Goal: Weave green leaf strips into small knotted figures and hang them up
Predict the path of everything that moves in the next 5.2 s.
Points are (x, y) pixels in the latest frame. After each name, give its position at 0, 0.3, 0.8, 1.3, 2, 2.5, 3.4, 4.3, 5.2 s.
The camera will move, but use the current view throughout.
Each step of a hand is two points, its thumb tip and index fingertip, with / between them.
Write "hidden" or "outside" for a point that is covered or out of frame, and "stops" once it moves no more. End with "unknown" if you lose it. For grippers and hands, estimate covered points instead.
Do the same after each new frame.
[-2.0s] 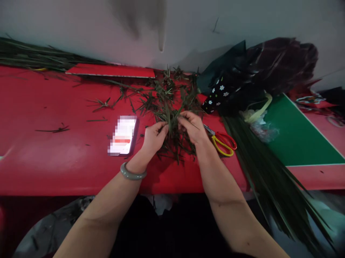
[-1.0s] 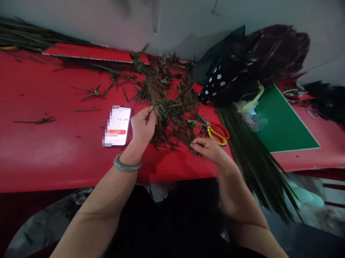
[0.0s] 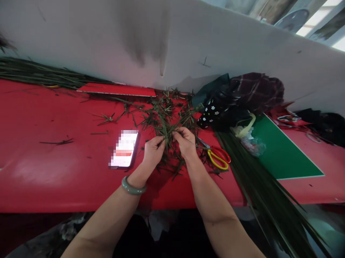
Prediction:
woven leaf figure with long thin strands: (156, 117) (149, 117) (143, 119) (136, 118) (134, 113) (135, 108) (134, 107) (122, 109) (132, 109)
long woven leaf figure with curled tip: (188, 115) (190, 123) (188, 123) (187, 128) (193, 130) (194, 133) (191, 127) hidden (190, 129)
left hand: (166, 141)/(168, 142) (166, 141)/(168, 141) (165, 141)/(166, 142) (161, 138)/(163, 137) (162, 137)/(164, 138) (158, 137)/(161, 137) (158, 135)/(159, 136) (152, 134)/(153, 135) (157, 135)/(158, 134)
right hand: (172, 133)/(173, 133) (169, 134)/(171, 135) (171, 132)/(171, 133) (166, 136)/(164, 135) (165, 138)/(163, 137) (173, 134)/(173, 126) (194, 127)/(197, 122) (170, 136)/(170, 131) (198, 121)/(193, 123)

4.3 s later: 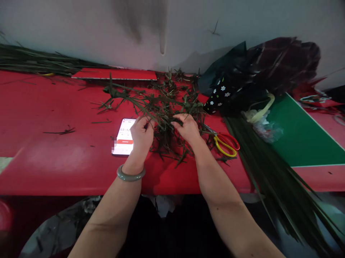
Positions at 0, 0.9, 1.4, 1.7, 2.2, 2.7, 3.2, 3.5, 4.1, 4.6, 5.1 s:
woven leaf figure with long thin strands: (116, 93) (127, 92) (153, 98) (155, 95) (154, 93) (145, 100) (146, 103) (136, 97) (128, 95) (120, 116) (116, 135)
long woven leaf figure with curled tip: hidden (194, 114) (205, 149) (208, 151) (204, 145) (194, 125) (202, 147) (191, 136) (191, 131) (189, 151) (192, 176)
small slender knotted leaf figure: hidden hidden hidden hidden hidden hidden hidden hidden hidden (211, 132) (230, 131)
left hand: (152, 120)/(154, 122) (157, 122)/(159, 120) (172, 129)/(174, 129) (173, 131)/(177, 130) (171, 128)/(173, 127) (165, 124)/(167, 125) (169, 129)/(172, 130) (164, 125)/(165, 126) (160, 125)/(161, 127) (159, 144)/(159, 142) (157, 171)/(157, 170)
right hand: (173, 122)/(173, 117) (205, 104)/(199, 107) (192, 114)/(182, 117) (186, 116)/(181, 119) (187, 116)/(184, 115) (197, 108)/(198, 106) (171, 121)/(172, 116) (174, 116)/(174, 115) (208, 145)/(208, 142) (224, 140)/(221, 139) (239, 142)/(236, 137)

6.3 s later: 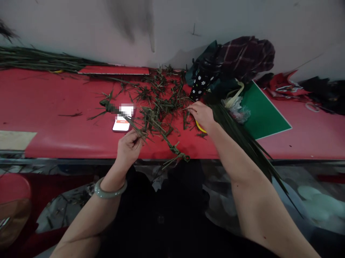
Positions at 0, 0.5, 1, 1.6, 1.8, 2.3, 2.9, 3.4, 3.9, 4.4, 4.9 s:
woven leaf figure with long thin strands: (111, 108) (105, 108) (104, 108) (103, 108) (120, 111) (131, 117) (67, 121) (71, 123) stops
long woven leaf figure with curled tip: (175, 150) (174, 160) (118, 160) (178, 161) (189, 167) (184, 148) (102, 114) stops
woven leaf figure with broad pointed tails: hidden (149, 117) (150, 118) (152, 120) (161, 124) (189, 119) (180, 125) (162, 135) (149, 145) (155, 126) (156, 115)
small slender knotted leaf figure: (179, 121) (167, 131) (161, 134) (172, 129) (176, 120) hidden hidden hidden hidden (171, 127) (174, 125)
left hand: (143, 138)/(147, 137) (143, 137)/(144, 135) (144, 139)/(147, 139) (146, 143)/(147, 142) (153, 148)/(155, 146) (148, 145)/(151, 143) (85, 124)/(85, 125) (93, 133)/(95, 132) (148, 142)/(154, 140) (165, 130)/(164, 127) (165, 118)/(163, 118)
right hand: (190, 110)/(187, 110) (171, 141)/(167, 138) (165, 145)/(160, 142) (174, 139)/(171, 138) (175, 132)/(172, 131) (188, 126)/(190, 127) (180, 131)/(183, 130) (160, 140)/(164, 140) (151, 150)/(154, 151) (171, 131)/(170, 134) (175, 128)/(172, 122)

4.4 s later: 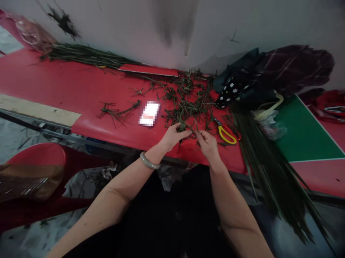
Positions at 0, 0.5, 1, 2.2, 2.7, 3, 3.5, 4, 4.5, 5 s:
woven leaf figure with broad pointed tails: (182, 126) (184, 115) (181, 117) (181, 121) hidden hidden hidden hidden hidden hidden
small slender knotted leaf figure: (196, 129) (200, 128) (208, 130) (230, 135) (229, 134) (237, 138) (220, 124) (202, 125) (196, 132) (196, 131)
left hand: (192, 131)/(190, 128) (193, 119)/(190, 119) (190, 120)/(188, 121) (185, 130)/(176, 130) (197, 130)/(193, 128) (193, 127)/(191, 124) (198, 118)/(197, 119) (198, 131)/(199, 133) (192, 140)/(193, 141) (190, 140)/(192, 141)
right hand: (197, 133)/(193, 136) (201, 131)/(198, 125) (201, 134)/(199, 134) (224, 135)/(222, 136) (224, 134)/(221, 136) (229, 138)/(226, 140) (217, 128)/(216, 126) (202, 124)/(201, 123) (211, 126)/(210, 127) (205, 126)/(207, 126)

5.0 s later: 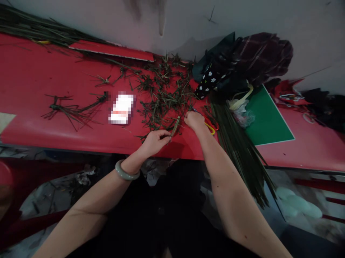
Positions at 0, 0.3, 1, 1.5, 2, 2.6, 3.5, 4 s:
small slender knotted leaf figure: (175, 127) (176, 126) (173, 122) (171, 125) (169, 129) (173, 129) (172, 128) (162, 132)
small knotted leaf piece: (186, 117) (191, 115) (181, 120) (174, 129) (171, 132) (178, 130) hidden hidden
left hand: (170, 138)/(172, 138) (171, 133)/(173, 132) (172, 129)/(174, 131) (167, 132)/(167, 136) (166, 134)/(167, 135) (170, 135)/(171, 136) (170, 134)/(170, 137) (162, 137)/(163, 139)
right hand: (186, 119)/(187, 119) (197, 119)/(195, 118) (175, 129)/(174, 128) (172, 130)/(170, 130) (172, 134)/(170, 134) (180, 125)/(179, 124) (179, 127)/(174, 124) (171, 124)/(168, 122)

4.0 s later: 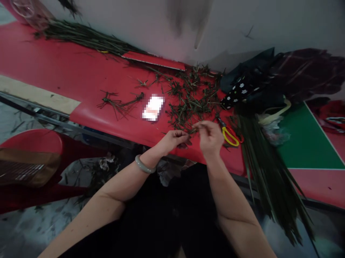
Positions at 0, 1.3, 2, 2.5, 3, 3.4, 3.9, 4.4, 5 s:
woven leaf figure with long thin strands: (110, 102) (101, 82) (112, 103) (121, 103) (132, 104) stops
woven leaf figure with broad pointed tails: hidden hidden hidden hidden (180, 130) (189, 134) (196, 139) (190, 141) (190, 141)
small slender knotted leaf figure: (191, 132) (196, 125) (197, 125) (198, 124) (205, 123) (210, 125) stops
left hand: (190, 136)/(189, 139) (111, 94)/(112, 95) (112, 107)/(113, 108) (129, 97)/(129, 96) (176, 135)/(174, 133) (186, 136)/(184, 135) (195, 145)/(190, 143) (191, 139)/(185, 130) (188, 141)/(186, 132)
right hand: (202, 125)/(199, 123) (196, 132)/(194, 128) (195, 135)/(193, 131) (199, 133)/(198, 130) (213, 137)/(213, 135) (199, 138)/(196, 137) (199, 139)/(198, 138) (195, 145)/(194, 143) (202, 150)/(197, 147)

